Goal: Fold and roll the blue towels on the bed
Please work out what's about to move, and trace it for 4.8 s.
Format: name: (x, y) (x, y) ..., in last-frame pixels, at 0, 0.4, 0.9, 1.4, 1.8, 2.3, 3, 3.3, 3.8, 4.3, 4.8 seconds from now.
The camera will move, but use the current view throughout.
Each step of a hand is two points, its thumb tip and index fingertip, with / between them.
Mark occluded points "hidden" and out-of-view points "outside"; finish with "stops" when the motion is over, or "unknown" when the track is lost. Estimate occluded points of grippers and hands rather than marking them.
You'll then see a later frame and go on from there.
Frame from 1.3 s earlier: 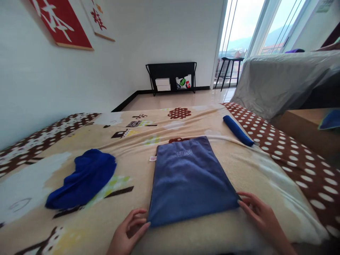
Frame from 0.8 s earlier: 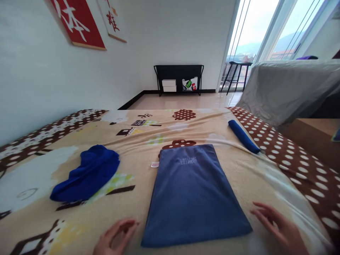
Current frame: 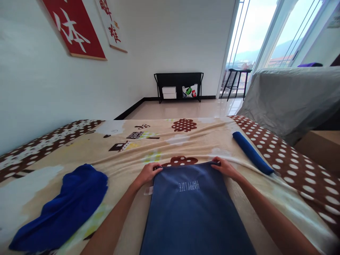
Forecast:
gray-blue towel with white lettering: (194, 212) (193, 211) (193, 211) (195, 207) (193, 204) (194, 213) stops
left hand: (164, 168)/(162, 168) (161, 171)/(159, 170) (159, 168)/(158, 165) (160, 162)/(159, 159) (166, 166)/(164, 160) (168, 175)/(166, 165) (185, 242)/(185, 214) outside/(162, 252) outside (172, 213)/(171, 193) (177, 179)/(176, 168)
right hand: (211, 165)/(212, 163) (210, 165)/(210, 164) (211, 166)/(211, 163) (213, 159)/(213, 157) (212, 158)/(213, 154) (209, 171)/(209, 160) (206, 250)/(201, 216) outside/(240, 250) outside (210, 210)/(209, 189) (198, 180)/(198, 168)

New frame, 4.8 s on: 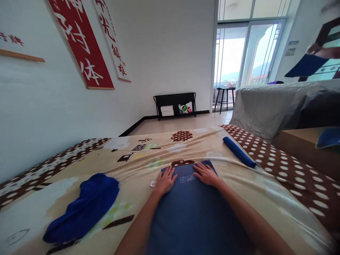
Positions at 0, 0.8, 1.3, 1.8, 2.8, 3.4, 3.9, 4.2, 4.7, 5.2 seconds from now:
gray-blue towel with white lettering: (195, 208) (195, 208) (194, 205) (195, 204) (194, 206) (194, 206) (195, 208) (195, 207) (194, 198) (193, 198)
left hand: (178, 176)/(176, 168) outside/(182, 249) outside outside (161, 244)/(156, 243) outside/(203, 235) outside/(162, 250) (151, 250)/(160, 240) (167, 230)/(174, 220) (177, 235)/(181, 221)
right hand: (195, 175)/(195, 166) outside/(211, 244) (251, 250)/(237, 241) (250, 239)/(241, 233) (239, 233)/(238, 225) (226, 243)/(214, 226) (250, 250)/(235, 229) (244, 234)/(235, 224) (226, 221)/(215, 216) (217, 227)/(206, 216)

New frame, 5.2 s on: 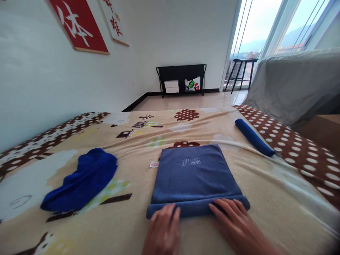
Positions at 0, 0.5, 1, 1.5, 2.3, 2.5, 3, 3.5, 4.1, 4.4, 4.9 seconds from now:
gray-blue towel with white lettering: (195, 181) (194, 181) (194, 184) (193, 183) (193, 183) (194, 182) (193, 181) (193, 194) (192, 195) (193, 192) (192, 192)
left hand: (175, 224)/(181, 209) (152, 223)/(163, 207) (148, 214)/(158, 207) (171, 212)/(176, 196) (182, 216)/(191, 198) (168, 210)/(172, 191) (154, 210)/(167, 200) (177, 219)/(189, 205) (156, 172)/(157, 168) (158, 168)/(158, 170) (166, 170)/(170, 161)
right hand: (223, 222)/(211, 209) (247, 216)/(234, 202) (243, 204)/(233, 200) (225, 211)/(217, 194) (221, 210)/(212, 192) (234, 203)/(228, 182) (236, 200)/(224, 194) (221, 213)/(206, 202) (220, 162)/(218, 159) (219, 161)/(219, 162) (211, 163)/(206, 156)

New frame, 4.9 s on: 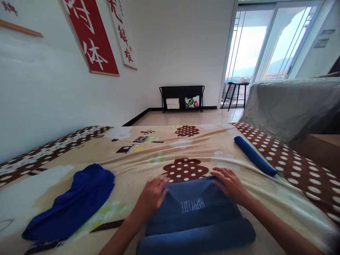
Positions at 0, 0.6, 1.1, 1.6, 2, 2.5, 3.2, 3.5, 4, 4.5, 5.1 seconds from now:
gray-blue towel with white lettering: (194, 215) (196, 218) (194, 221) (194, 222) (193, 210) (190, 205) (189, 201) (190, 198) (202, 198) outside outside
left hand: (167, 189)/(172, 179) (140, 244)/(155, 226) (144, 254)/(159, 238) outside/(183, 236) (163, 229)/(173, 214) (168, 225)/(175, 203) (174, 217)/(183, 194) (166, 215)/(168, 194) (166, 219)/(171, 203) outside outside/(221, 244)
right hand: (213, 182)/(209, 174) (248, 227)/(235, 210) (246, 232)/(231, 221) outside/(218, 228) (226, 212)/(215, 203) (220, 221)/(210, 196) (209, 209)/(197, 191) (217, 205)/(209, 186) (247, 192)/(234, 178) unknown

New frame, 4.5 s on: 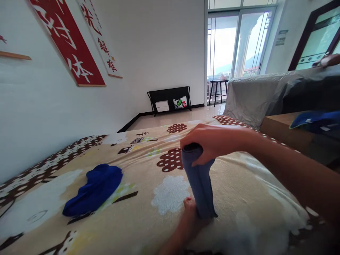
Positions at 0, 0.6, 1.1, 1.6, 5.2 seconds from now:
gray-blue towel with white lettering: (200, 181) (237, 165) (229, 103) (231, 133) (231, 134)
royal blue towel: (96, 190) (96, 190) (95, 189) (95, 188) (174, 182)
left hand: (213, 220)/(209, 214) (205, 217)/(198, 187) unknown
right hand: (194, 164)/(191, 156) (236, 142)/(226, 131) (233, 95)/(239, 97) (243, 142)/(238, 136) (236, 169)/(232, 167)

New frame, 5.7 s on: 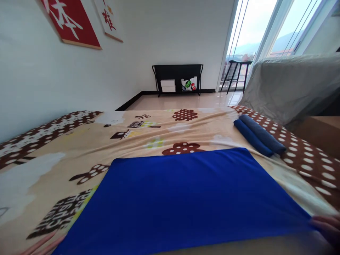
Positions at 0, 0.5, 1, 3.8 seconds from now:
royal blue towel: (181, 192) (186, 202) (185, 197) (194, 204)

